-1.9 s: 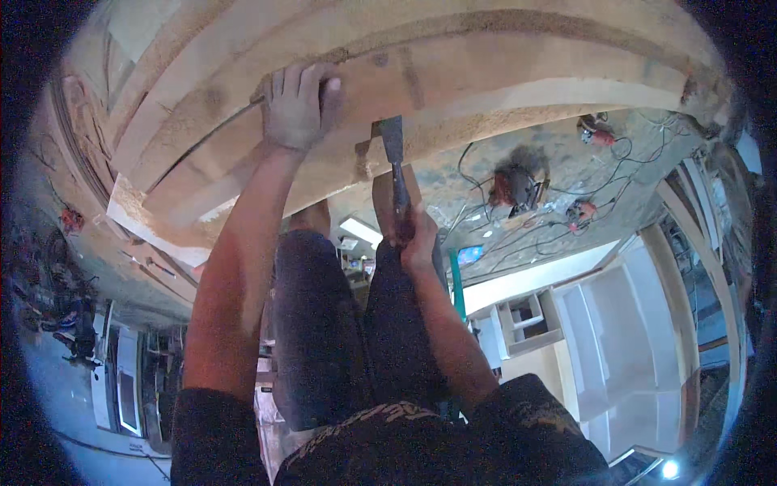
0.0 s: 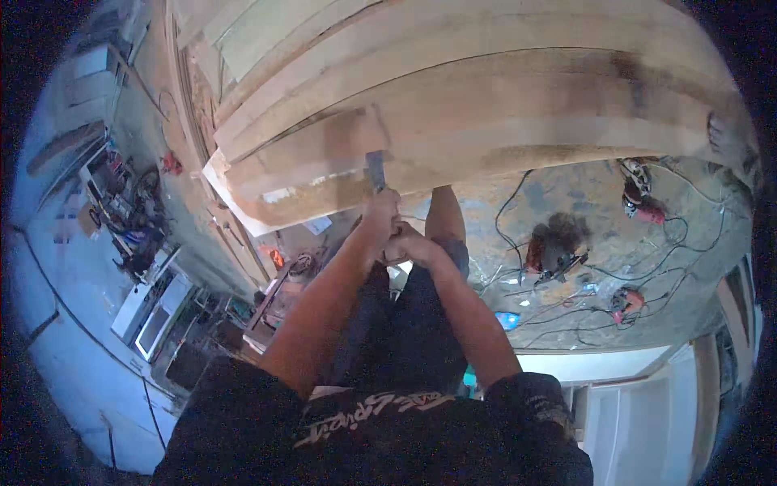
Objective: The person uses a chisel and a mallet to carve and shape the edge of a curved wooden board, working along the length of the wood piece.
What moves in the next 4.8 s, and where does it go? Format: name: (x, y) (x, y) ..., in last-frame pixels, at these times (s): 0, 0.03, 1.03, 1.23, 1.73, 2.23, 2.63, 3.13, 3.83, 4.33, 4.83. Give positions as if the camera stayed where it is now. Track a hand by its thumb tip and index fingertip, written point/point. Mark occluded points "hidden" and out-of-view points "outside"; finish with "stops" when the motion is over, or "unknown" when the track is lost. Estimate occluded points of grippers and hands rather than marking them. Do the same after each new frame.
wide-bladed metal chisel: (380, 190) (382, 190) (421, 188) (428, 186) (446, 178) (469, 163) (479, 179) (384, 223) (426, 221) (450, 211) (466, 237)
left hand: (397, 195)/(396, 200) (398, 194)/(397, 199) (435, 194)/(437, 198) (442, 197)/(441, 203) (446, 193)/(449, 193) (457, 192)/(463, 193) (475, 207)/(480, 205) (381, 238)/(387, 239) (406, 231)/(406, 227) (400, 177)/(377, 150) (397, 195)/(384, 171)
right hand: (377, 243)/(377, 242) (378, 244)/(377, 243) (405, 234)/(416, 218) (414, 239)/(424, 224) (439, 237)/(449, 222) (474, 238)/(485, 222) (482, 233)/(492, 213) (401, 282)/(410, 267) (417, 270)/(426, 261) (423, 250)/(430, 244) (440, 262)/(438, 262)

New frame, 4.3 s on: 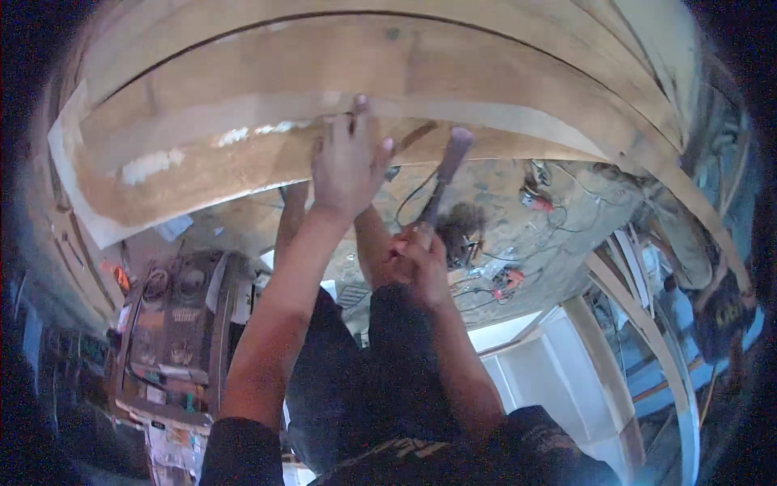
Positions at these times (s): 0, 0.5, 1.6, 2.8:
wide-bladed metal chisel: (438, 192) (473, 222) (465, 253) (485, 221)
left hand: (390, 140)/(363, 97) (403, 161)/(386, 126) (238, 152)/(241, 152) (249, 269)/(240, 243)
right hand: (399, 243)/(402, 234) (437, 254)/(429, 255) (439, 258)/(438, 257) (464, 237)/(460, 231)

